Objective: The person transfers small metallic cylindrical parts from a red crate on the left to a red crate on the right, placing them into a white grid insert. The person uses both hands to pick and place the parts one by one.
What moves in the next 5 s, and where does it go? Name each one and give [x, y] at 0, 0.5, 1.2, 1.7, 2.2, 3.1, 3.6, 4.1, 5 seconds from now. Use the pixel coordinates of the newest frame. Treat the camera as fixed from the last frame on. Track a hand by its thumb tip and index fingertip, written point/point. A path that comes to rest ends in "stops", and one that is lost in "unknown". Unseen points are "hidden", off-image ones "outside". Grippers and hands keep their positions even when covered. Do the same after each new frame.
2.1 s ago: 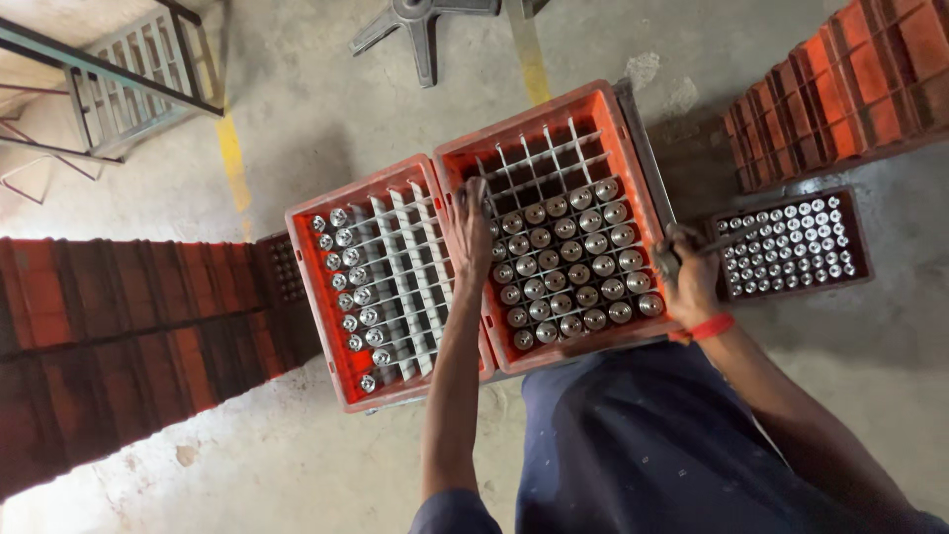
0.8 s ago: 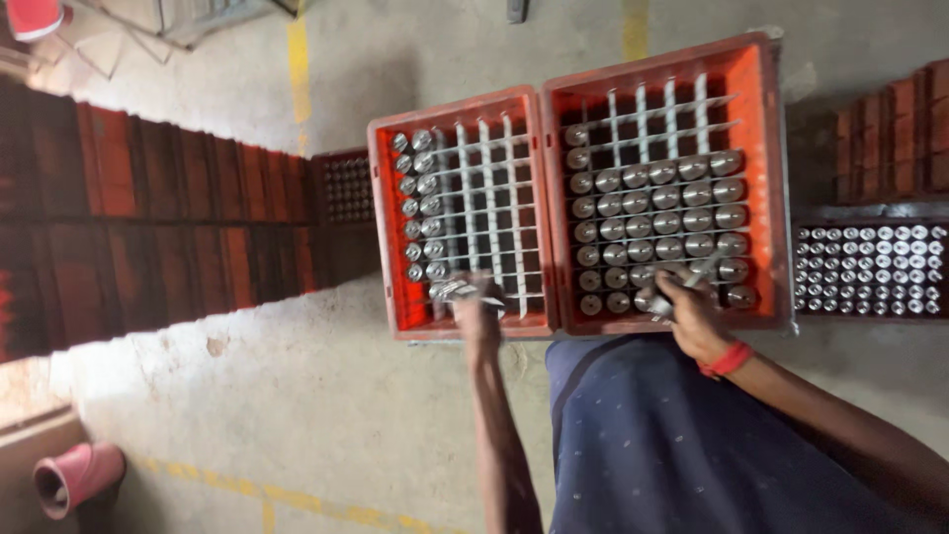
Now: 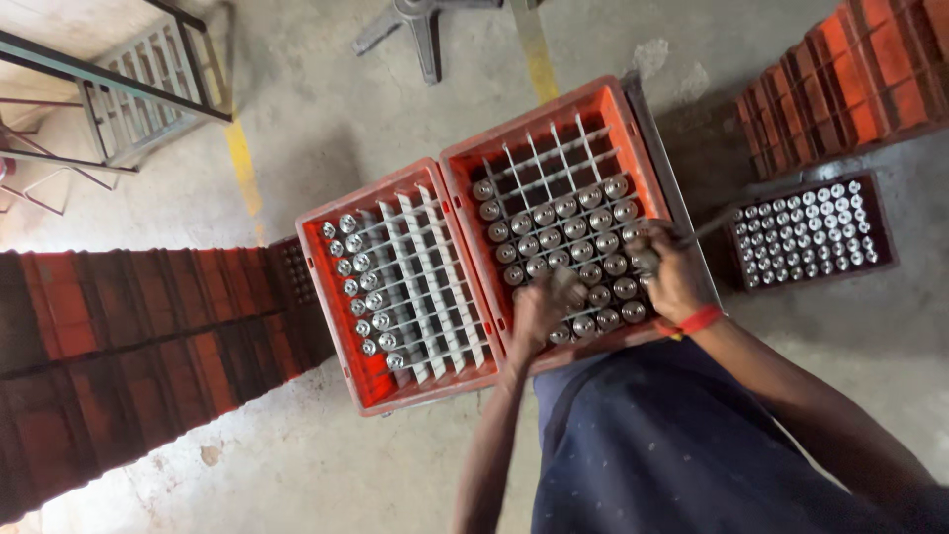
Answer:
metal gauge tool with long rod: [670, 249] [675, 281] [665, 293] [604, 287] [660, 256] [671, 289] [635, 296] [619, 297] [685, 283]
metal cylindrical part: [564, 288] [473, 165] stops
metal cylindrical part: [394, 362] [394, 362] [377, 380] [572, 333] [587, 307] [513, 201] stops
metal cylindrical part: [387, 341] [387, 341] [387, 341] [387, 341] [387, 341] [393, 337] [450, 320] [598, 332] [536, 191]
left hand: [574, 290]/[575, 269] [498, 225]/[508, 191] [395, 373]/[379, 370] [589, 337]/[579, 321] [607, 317]/[589, 291] [411, 331]/[389, 330] [480, 310]/[474, 312] [618, 340]/[601, 322] [501, 264]/[498, 256]
right hand: [654, 229]/[650, 228] [654, 272]/[651, 268] [642, 285]/[639, 284] [582, 274]/[578, 276] [641, 242]/[640, 241] [652, 276]/[648, 273] [615, 289]/[610, 283] [591, 291]/[585, 293] [675, 258]/[666, 254]

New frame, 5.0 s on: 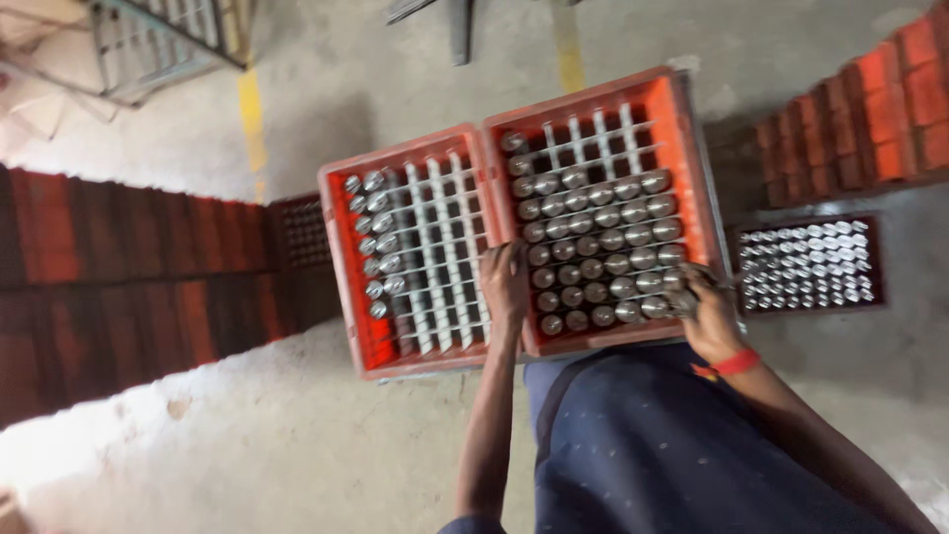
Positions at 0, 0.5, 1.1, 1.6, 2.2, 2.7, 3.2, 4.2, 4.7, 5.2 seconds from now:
metal gauge tool with long rod: [697, 294] [672, 292] [621, 287] [665, 290] [740, 276] [717, 304] [664, 306] [730, 264] [709, 304] [670, 299]
metal cylindrical part: [378, 310] [377, 311] [573, 326] [641, 320] [592, 176] [600, 170] stops
metal cylindrical part: [393, 285] [393, 285] [393, 285] [393, 285] [393, 285] [393, 285] [400, 309] [607, 194] [625, 163] [625, 163]
left hand: [519, 249]/[517, 240] [384, 308]/[367, 301] [583, 333]/[580, 323] [645, 340]/[637, 320] [583, 186]/[591, 149] [416, 279]/[390, 274] [421, 310]/[405, 291] [605, 209]/[596, 176] [508, 247]/[503, 238] [383, 292]/[352, 283]
right hand: [690, 268]/[682, 263] [651, 278]/[649, 276] [602, 272]/[598, 275] [640, 276]/[637, 276] [738, 252]/[733, 248] [701, 280]/[695, 276] [643, 293]/[640, 290] [722, 238]/[718, 235] [702, 280]/[700, 275] [652, 283]/[654, 279]

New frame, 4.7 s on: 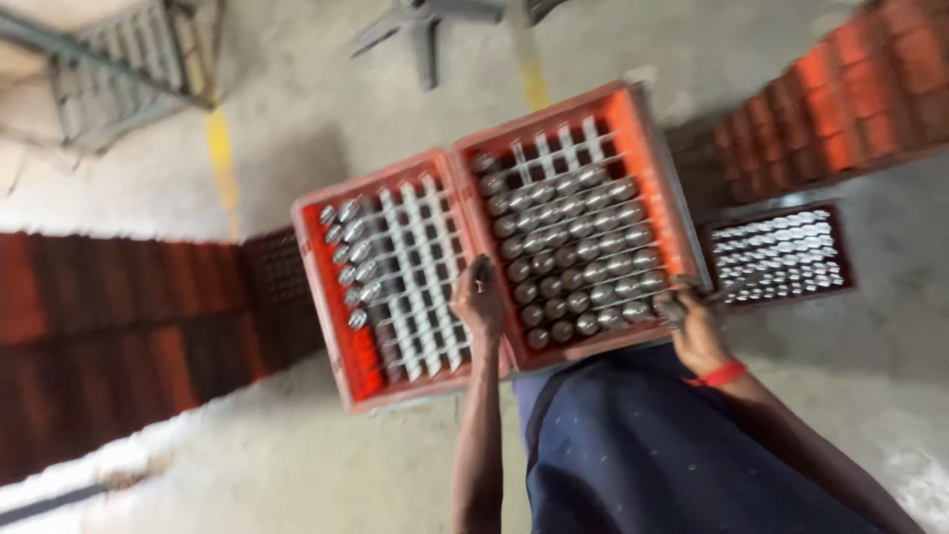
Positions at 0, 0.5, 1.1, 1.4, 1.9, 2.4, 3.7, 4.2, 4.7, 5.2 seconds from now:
metal gauge tool with long rod: [688, 304] [650, 302] [598, 302] [622, 303] [734, 257] [697, 311] [612, 302] [695, 261] [677, 313] [648, 313]
metal cylindrical part: [357, 317] [353, 324] [567, 344] [603, 336] [595, 203] [614, 165] stops
metal cylindrical part: [369, 291] [369, 291] [369, 291] [369, 291] [369, 291] [369, 291] [585, 328] [509, 192] [513, 176] [513, 176]
metal cylindrical part: [353, 297] [353, 297] [353, 297] [353, 297] [353, 297] [353, 297] [353, 297] [353, 297] [353, 297] [343, 319]
left hand: [487, 266]/[481, 257] [366, 322]/[334, 316] [581, 353]/[569, 340] [616, 353]/[600, 337] [593, 222]/[573, 185] [491, 264]/[481, 253] [593, 342]/[577, 309] [507, 207]/[494, 178] [413, 279]/[408, 251] [350, 319]/[324, 318]
right hand: [678, 281]/[676, 276] [631, 288]/[632, 285] [576, 290]/[570, 289] [599, 299]/[592, 300] [735, 224]/[732, 220] [696, 287]/[691, 280] [586, 289]/[581, 290] [688, 242]/[682, 235] [670, 288]/[663, 279] [627, 299]/[626, 292]

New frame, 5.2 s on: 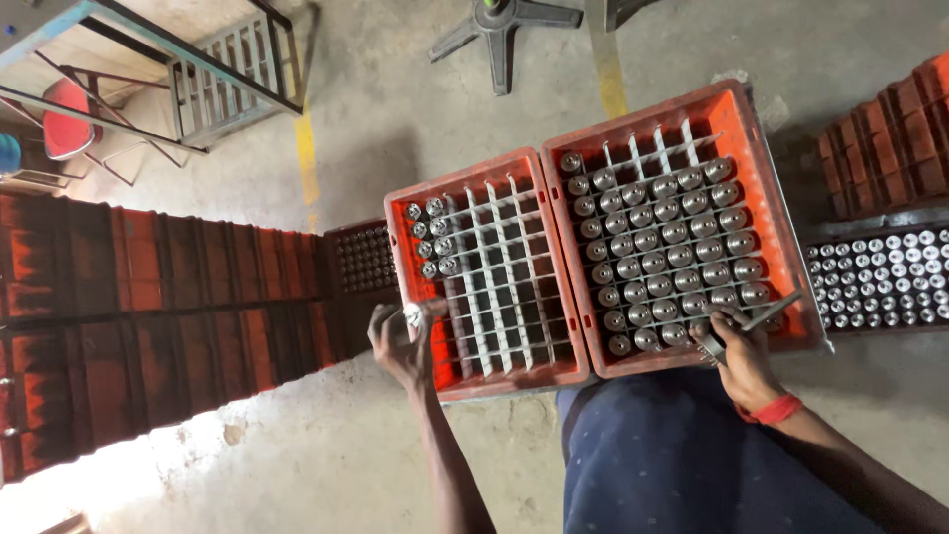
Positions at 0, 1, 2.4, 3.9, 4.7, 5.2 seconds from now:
metal gauge tool with long rod: [737, 331] [766, 274] [704, 323] [811, 333] [767, 337] [688, 316]
metal cylindrical part: [424, 311] [649, 293] [631, 168] stops
metal cylindrical part: [448, 266] [448, 266] [510, 295] [612, 149] [599, 156] [599, 156]
metal cylindrical part: [429, 270] [429, 270] [429, 270] [429, 270] [432, 272] [587, 323]
left hand: [428, 312]/[404, 309] [661, 305]/[634, 280] [533, 296]/[520, 299] [616, 149]/[603, 134] [446, 271]/[420, 266] [595, 326]/[590, 309]
right hand: [713, 315]/[712, 308] [751, 253]/[748, 246] [684, 311]/[679, 304] [800, 312]/[791, 307] [748, 319]/[745, 313] [669, 300]/[662, 295]

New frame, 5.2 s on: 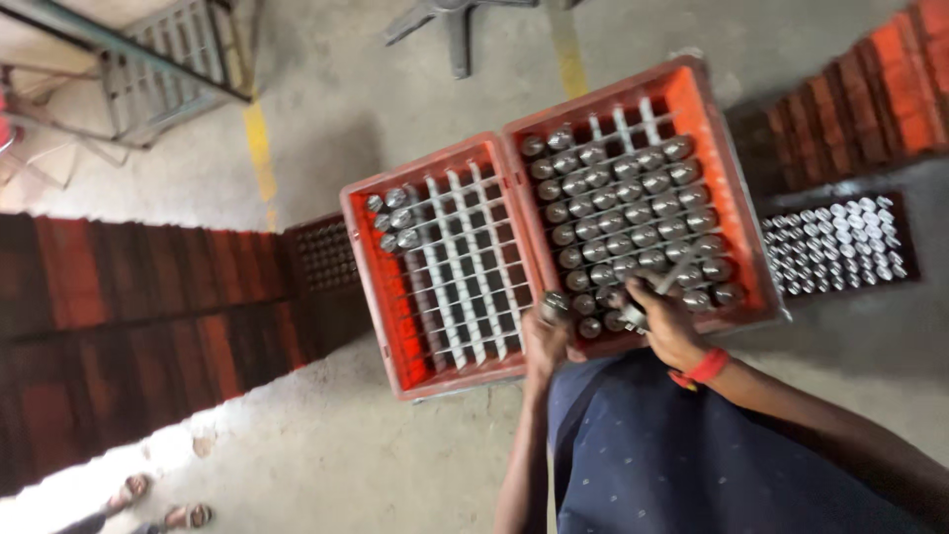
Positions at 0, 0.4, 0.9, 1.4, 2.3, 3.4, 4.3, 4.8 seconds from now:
metal gauge tool with long rod: [652, 295] [672, 300] [779, 265] [757, 314] [653, 285] [794, 261] [704, 307] [641, 290]
metal cylindrical part: [555, 309] [647, 329] [579, 152] [586, 129] stops
metal cylindrical part: [408, 239] [408, 239] [408, 239] [407, 238] [617, 324] [618, 146] [631, 140] [631, 140]
metal cylindrical part: [389, 242] [389, 242] [389, 242] [389, 242] [389, 242] [389, 242] [384, 250] [576, 313]
left hand: [563, 311]/[558, 294] [663, 341]/[643, 322] [575, 172]/[561, 136] [435, 229]/[415, 222] [623, 333]/[613, 312] [600, 169]/[597, 129] [396, 253]/[380, 253] [590, 316]/[582, 304]
right hand: [634, 281]/[627, 276] [641, 291]/[635, 291] [777, 235]/[775, 230] [749, 285]/[741, 281] [632, 270]/[625, 268] [795, 230]/[791, 225] [687, 291]/[677, 299] [618, 278]/[612, 274]

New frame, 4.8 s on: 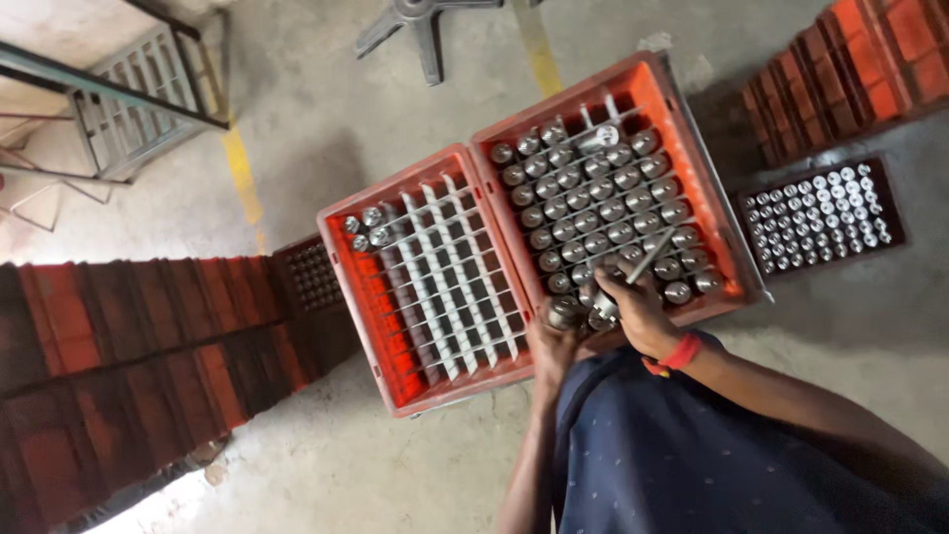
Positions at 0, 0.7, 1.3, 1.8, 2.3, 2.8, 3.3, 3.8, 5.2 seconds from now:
metal gauge tool with long rod: [624, 285] [737, 246] [768, 283] [777, 310] [716, 312] [635, 287] [683, 267] [743, 273] [626, 289]
metal cylindrical part: [560, 314] [588, 230] [576, 120] stops
metal cylindrical part: [378, 236] [378, 236] [378, 236] [378, 236] [376, 246] [588, 330] [634, 311] [597, 128] [613, 129]
metal cylindrical part: [360, 242] [360, 242] [360, 242] [360, 242] [360, 242] [360, 242] [360, 242] [360, 242] [596, 335]
left hand: [578, 315]/[569, 303] [598, 244]/[576, 219] [620, 151]/[602, 129] [442, 258]/[417, 258] [398, 247]/[372, 241] [607, 333]/[592, 322] [656, 324]/[633, 300] [596, 141]/[602, 112] [614, 343]/[602, 328]
right hand: [600, 275]/[595, 271] [730, 222]/[724, 216] [756, 260]/[746, 254] [756, 291]/[748, 281] [694, 297]/[690, 289] [607, 281]/[602, 278] [655, 259]/[649, 253] [727, 252]/[720, 246] [598, 282]/[590, 279]

